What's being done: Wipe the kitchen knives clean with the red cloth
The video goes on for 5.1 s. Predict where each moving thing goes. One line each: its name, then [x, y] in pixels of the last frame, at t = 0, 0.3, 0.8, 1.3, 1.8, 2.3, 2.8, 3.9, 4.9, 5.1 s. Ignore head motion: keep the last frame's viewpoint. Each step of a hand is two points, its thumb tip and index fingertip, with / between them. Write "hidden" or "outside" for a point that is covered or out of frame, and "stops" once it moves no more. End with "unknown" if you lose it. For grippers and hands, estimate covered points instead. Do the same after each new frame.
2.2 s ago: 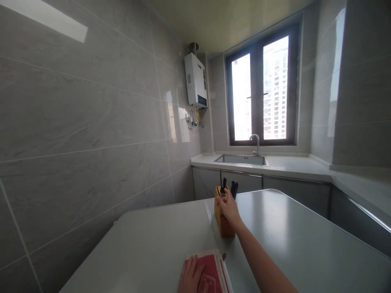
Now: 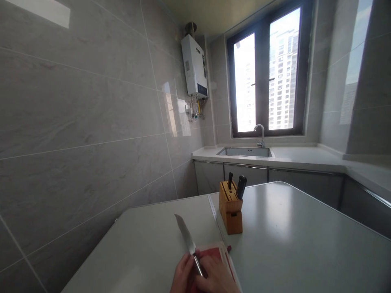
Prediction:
steel kitchen knife with silver and black handle: [190, 244] [194, 241] [169, 237] [185, 234] [191, 234] [205, 242] [212, 248] [223, 253] [222, 251] [221, 249]
red cloth with white pattern: [211, 262] [211, 262] [205, 269] [204, 270] [209, 269] [216, 267] hidden [213, 268] [214, 273] [217, 269]
left hand: [194, 255]/[201, 251] [199, 259]/[205, 252] [177, 250]/[179, 248] [188, 251]/[188, 250] [192, 254]/[193, 251] [201, 262]/[201, 259] [205, 267]/[206, 267] [214, 275]/[213, 274] [208, 270]/[211, 274] [209, 269]/[213, 269]

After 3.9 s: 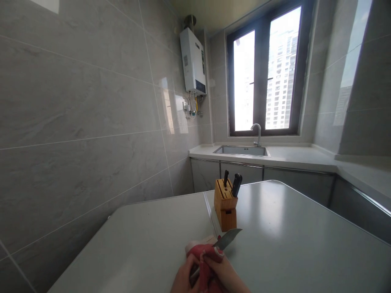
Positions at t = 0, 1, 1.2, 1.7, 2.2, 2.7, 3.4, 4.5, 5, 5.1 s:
red cloth with white pattern: [206, 265] [207, 269] [209, 265] [210, 269] [207, 275] [206, 268] [208, 274] [207, 271] [209, 268] [209, 268]
left hand: [206, 271]/[205, 270] [200, 266]/[203, 270] stops
right hand: [205, 255]/[203, 252] [206, 259]/[206, 251] [211, 255]/[210, 249] [214, 249]/[211, 247] [205, 263]/[204, 254] [204, 256]/[204, 249] [205, 260]/[204, 249] [206, 250]/[203, 248] [208, 248]/[207, 247] [208, 247]/[207, 247]

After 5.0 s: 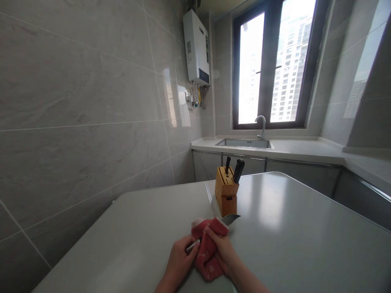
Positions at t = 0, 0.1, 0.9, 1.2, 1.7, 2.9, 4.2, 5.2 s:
steel kitchen knife with silver and black handle: [213, 231] [213, 231] [212, 229] [212, 230] [211, 228] [209, 229] [205, 229] [204, 230]
red cloth with white pattern: [209, 246] [209, 246] [207, 247] [207, 247] [208, 246] [210, 244] [212, 240] [214, 239]
left hand: [200, 242]/[201, 246] [200, 241]/[201, 247] [198, 239]/[201, 245] [197, 239]/[200, 245] [196, 239]/[198, 242] [196, 238]/[197, 245] [193, 235]/[187, 246] [187, 231]/[186, 245]
right hand: [208, 228]/[207, 228] [209, 227]/[207, 228] [206, 231]/[204, 229] [205, 230]/[202, 228] [209, 225]/[206, 228] [211, 223]/[209, 225] [217, 218]/[213, 219] [219, 216]/[215, 217]

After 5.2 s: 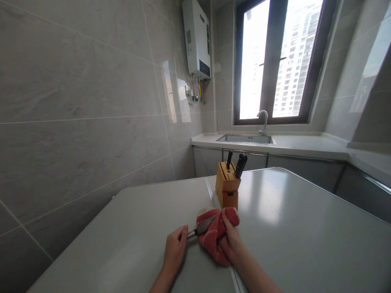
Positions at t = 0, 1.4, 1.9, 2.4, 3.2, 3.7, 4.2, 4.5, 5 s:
steel kitchen knife with silver and black handle: [205, 225] [207, 227] [212, 227] [214, 224] [214, 225] [205, 226] [201, 224] stops
red cloth with white pattern: [215, 235] [214, 236] [212, 237] [210, 243] [210, 243] [211, 240] [212, 238] stops
left hand: [188, 227]/[187, 241] [192, 229]/[189, 243] [198, 237]/[196, 245] [200, 238]/[198, 244] [199, 236]/[197, 244] [186, 225]/[186, 237] [179, 222]/[180, 233] [179, 223]/[180, 234] [175, 222]/[177, 233]
right hand: [221, 212]/[217, 213] [218, 214]/[216, 217] [215, 215]/[215, 219] [206, 228]/[205, 225] [208, 225]/[207, 223] [213, 219]/[211, 220] [216, 217]/[213, 218] stops

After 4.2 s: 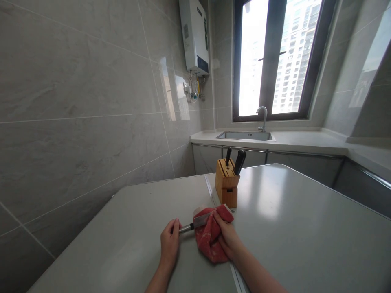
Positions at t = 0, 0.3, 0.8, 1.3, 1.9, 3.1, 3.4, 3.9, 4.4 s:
right hand: [215, 213]/[213, 214] [216, 211]/[213, 214] [216, 211]/[212, 213] [215, 211]/[211, 213] [216, 211]/[212, 213] [217, 210]/[212, 213] [217, 209]/[211, 213] [222, 206]/[216, 209] [222, 207]/[219, 210]

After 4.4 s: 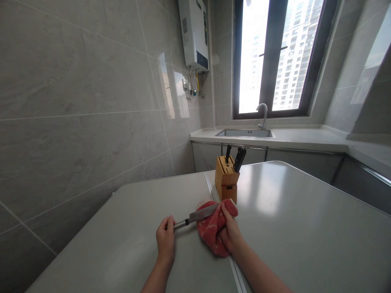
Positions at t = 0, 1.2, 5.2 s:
steel kitchen knife with silver and black handle: [196, 216] [207, 218] [215, 216]
red cloth with white pattern: [214, 228] [210, 233] [209, 236]
left hand: [173, 217]/[174, 226] [190, 223]/[190, 228] unknown
right hand: [221, 204]/[218, 206] [211, 212]/[211, 214] [210, 218]/[208, 217]

